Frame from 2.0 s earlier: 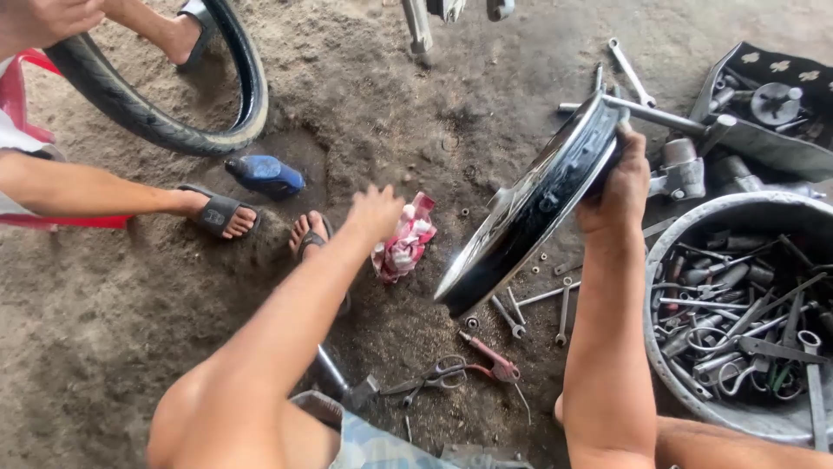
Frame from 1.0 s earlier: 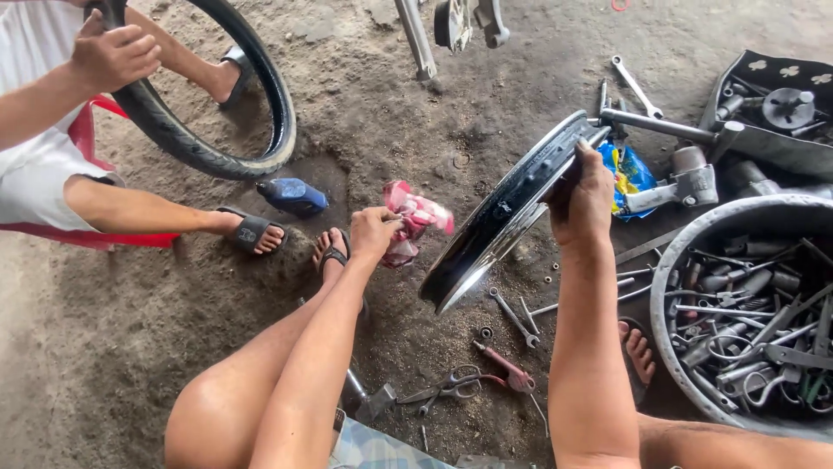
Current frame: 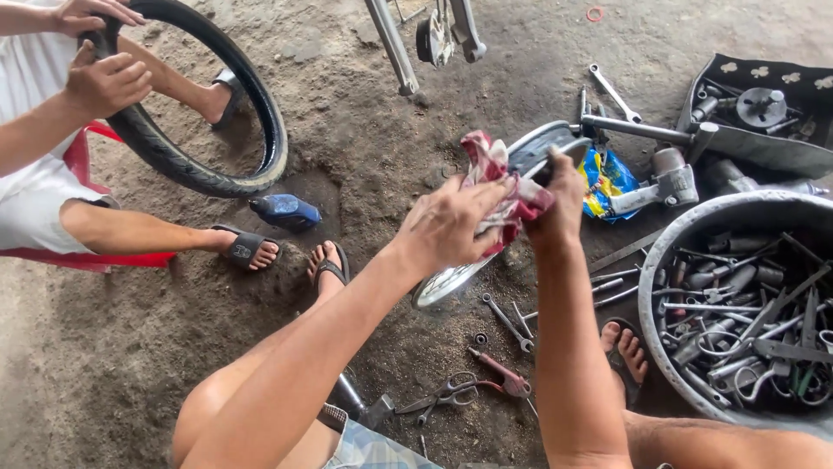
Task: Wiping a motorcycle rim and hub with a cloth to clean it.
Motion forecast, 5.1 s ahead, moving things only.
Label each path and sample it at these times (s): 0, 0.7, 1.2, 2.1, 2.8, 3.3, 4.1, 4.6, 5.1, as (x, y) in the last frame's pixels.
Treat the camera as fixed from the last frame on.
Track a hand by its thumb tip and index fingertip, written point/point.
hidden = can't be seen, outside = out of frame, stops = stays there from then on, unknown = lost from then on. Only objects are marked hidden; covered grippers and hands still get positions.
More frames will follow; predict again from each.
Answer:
spoked motorcycle wheel rim: (501, 215) (496, 210) (521, 218) (523, 196) (510, 198) (499, 192) (503, 195) (492, 203) (493, 200)
red and white checked cloth: (505, 193) (390, 249) (385, 210) (479, 212) (477, 190) (421, 172) (469, 165) (394, 138) (444, 185)
left hand: (499, 225)/(505, 194) (373, 280)/(383, 263) (378, 236)/(381, 210) (478, 236)/(465, 202) (486, 190)/(461, 197) (419, 146)/(411, 150) (471, 201)/(470, 182) (420, 174)/(420, 155) (442, 231)/(448, 218)
right hand: (550, 148)/(533, 161) (560, 140)/(550, 156) (614, 134)/(600, 155) (591, 130)/(575, 150) (587, 135)/(570, 154) (581, 135)/(559, 153) (574, 136)/(556, 153) (561, 144)/(545, 158) (557, 145)/(541, 160)

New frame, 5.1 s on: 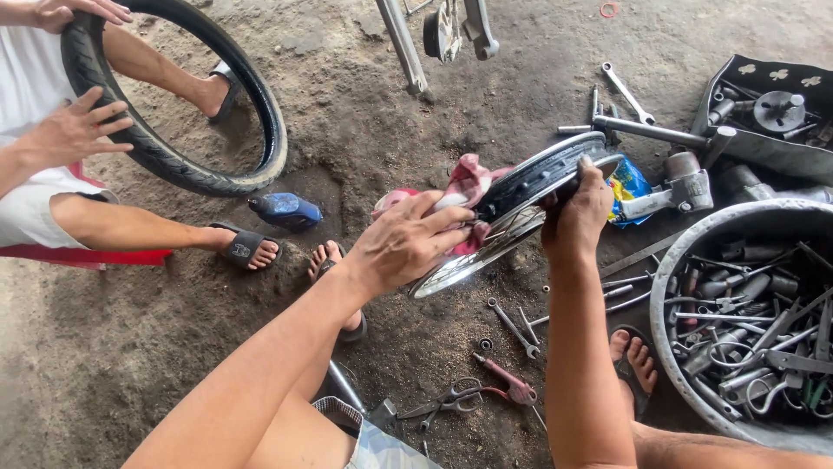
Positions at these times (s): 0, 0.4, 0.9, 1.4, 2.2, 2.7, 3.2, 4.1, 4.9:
spoked motorcycle wheel rim: (510, 212) (507, 214) (497, 229) (491, 242) (477, 264) (480, 264) (481, 268) (476, 281) (479, 259)
red and white checked cloth: (462, 198) (406, 230) (434, 189) (473, 221) (524, 185) (458, 149) (470, 145) (501, 182) (377, 187)
left hand: (458, 246)/(464, 232) (398, 269)/(398, 267) (438, 227)/(419, 195) (484, 235)/(466, 223) (527, 182)/(517, 174) (461, 116)/(456, 116) (461, 133)/(467, 125) (489, 228)/(504, 219) (356, 149)/(370, 136)
right hand: (582, 156)/(564, 172) (586, 155)/(570, 172) (564, 167)/(547, 182) (535, 203)/(514, 206) (509, 231)/(491, 246) (507, 238)/(494, 240) (508, 234)/(492, 242) (546, 210)/(523, 227) (526, 212)/(505, 215)

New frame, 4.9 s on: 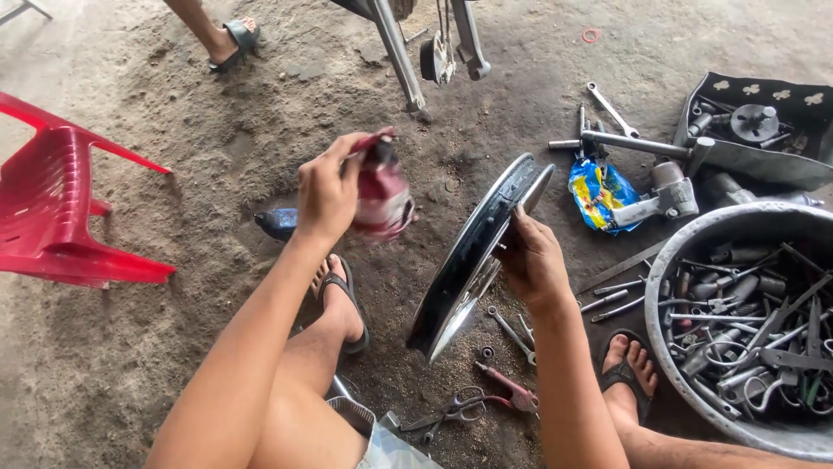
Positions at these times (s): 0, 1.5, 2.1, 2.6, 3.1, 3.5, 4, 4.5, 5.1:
spoked motorcycle wheel rim: (475, 257) (470, 267) (474, 272) (474, 254) (497, 231) (471, 253) (453, 259) (451, 257) (441, 259)
red and white checked cloth: (379, 189) (505, 205) (464, 216) (472, 207) (490, 207) (504, 199) (522, 222) (501, 237) (502, 254)
left hand: (359, 155)/(372, 142) (476, 230)/(502, 194) (494, 297)/(438, 227) (474, 290)/(432, 264) (467, 296)/(438, 278) (429, 301)/(405, 266) (383, 284)/(382, 244) (449, 280)/(457, 211) (437, 243)/(455, 219)
right hand: (517, 211)/(498, 214) (549, 204)/(576, 183) (479, 240)/(469, 237) (508, 224)/(488, 225) (574, 188)/(559, 177) (531, 228)/(514, 218) (544, 248)/(529, 233) (513, 262)/(504, 247) (496, 240)/(483, 231)

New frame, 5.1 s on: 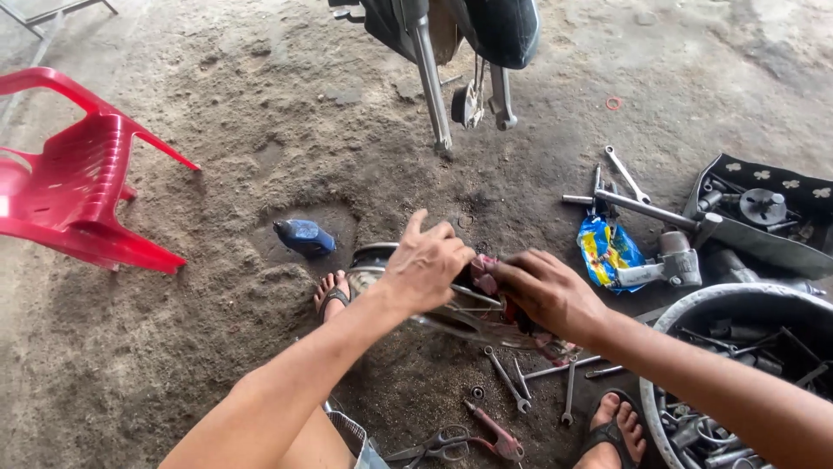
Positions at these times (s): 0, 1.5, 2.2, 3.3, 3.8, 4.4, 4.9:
spoked motorcycle wheel rim: (449, 293) (452, 264) (428, 264) (419, 257) (430, 262) (440, 258) (429, 255)
red and white checked cloth: (508, 297) (520, 314) (539, 285) (521, 293) (517, 297) (526, 316) (507, 311)
left hand: (447, 277)/(466, 257) (439, 255)/(454, 233) (390, 263)/(415, 233) (401, 265)/(423, 232) (398, 258)/(418, 233) (398, 241)/(422, 215) (380, 234)/(410, 207)
right hand: (503, 283)/(492, 273) (495, 286)/(487, 274) (457, 294)/(454, 285) (437, 270)/(434, 261) (495, 308)/(493, 301) (487, 277)/(485, 272) (473, 281)/(468, 269)

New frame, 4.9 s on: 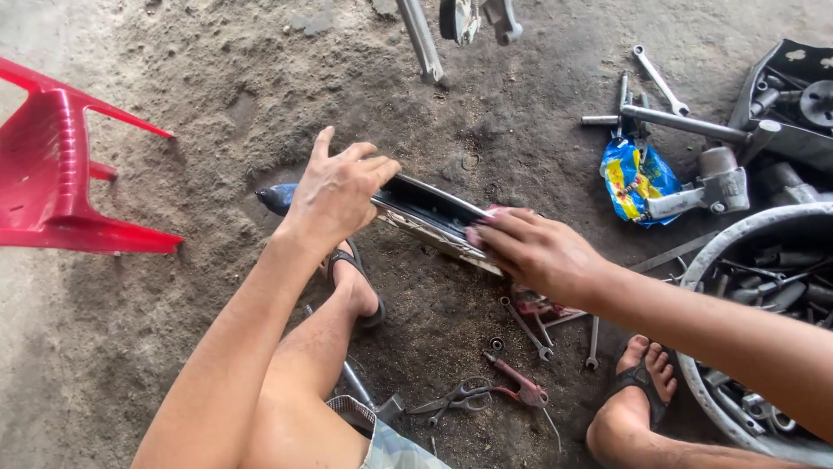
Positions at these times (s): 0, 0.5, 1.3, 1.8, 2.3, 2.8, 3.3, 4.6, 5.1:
spoked motorcycle wheel rim: (427, 219) (414, 220) (406, 214) (413, 219) (430, 234) (433, 234) (415, 218) (423, 232) (412, 224)
red and white checked cloth: (523, 284) (530, 275) (450, 196) (526, 232) (531, 238) (543, 247) (528, 259) (530, 247) (534, 249)
left hand: (366, 201)/(396, 163) (331, 210)/(347, 175) (381, 215)/(384, 169) (345, 211)/(359, 171) (421, 255)/(445, 210) (399, 231)/(416, 193) (401, 223)/(416, 181) (364, 224)/(378, 180) (467, 245)/(473, 241)
right hand: (480, 252)/(472, 237) (491, 237)/(483, 226) (447, 228)/(431, 220) (513, 268)/(501, 256) (508, 282)/(493, 272) (520, 288)/(510, 275) (440, 241)/(427, 229) (528, 298)/(515, 290) (531, 300)/(521, 291)

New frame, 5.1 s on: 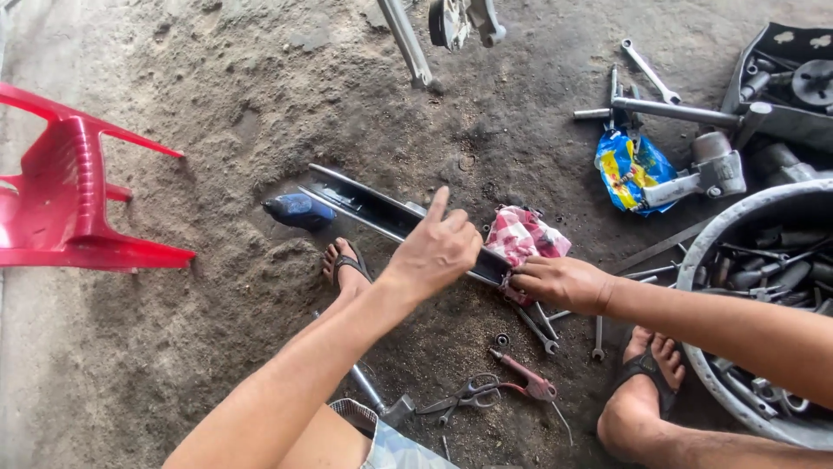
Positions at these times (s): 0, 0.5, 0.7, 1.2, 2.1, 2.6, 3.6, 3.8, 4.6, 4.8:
spoked motorcycle wheel rim: (404, 224) (425, 229) (407, 218) (427, 229) (421, 233) (423, 234) (417, 229) (410, 227) (400, 242) (399, 240)
red and white checked cloth: (523, 242) (534, 275) (535, 285) (528, 243) (533, 258) (537, 265) (529, 284) (530, 283) (508, 285) (505, 287)
left hand: (457, 241)/(462, 237) (357, 207)/(388, 186) (357, 201)/(384, 181) (367, 208)/(383, 179) (415, 248)/(450, 226) (392, 217)/(420, 201) (385, 216)/(408, 161) (394, 222)/(395, 183) (410, 232)/(408, 197) (407, 228)/(409, 204)
right hand: (523, 292)/(514, 284) (502, 258)/(495, 244) (425, 226)/(423, 221) (516, 265)/(505, 251) (512, 272)/(502, 271) (452, 248)/(442, 239) (465, 232)/(446, 222) (429, 223)/(416, 219) (399, 211)/(409, 210) (424, 228)/(429, 228)

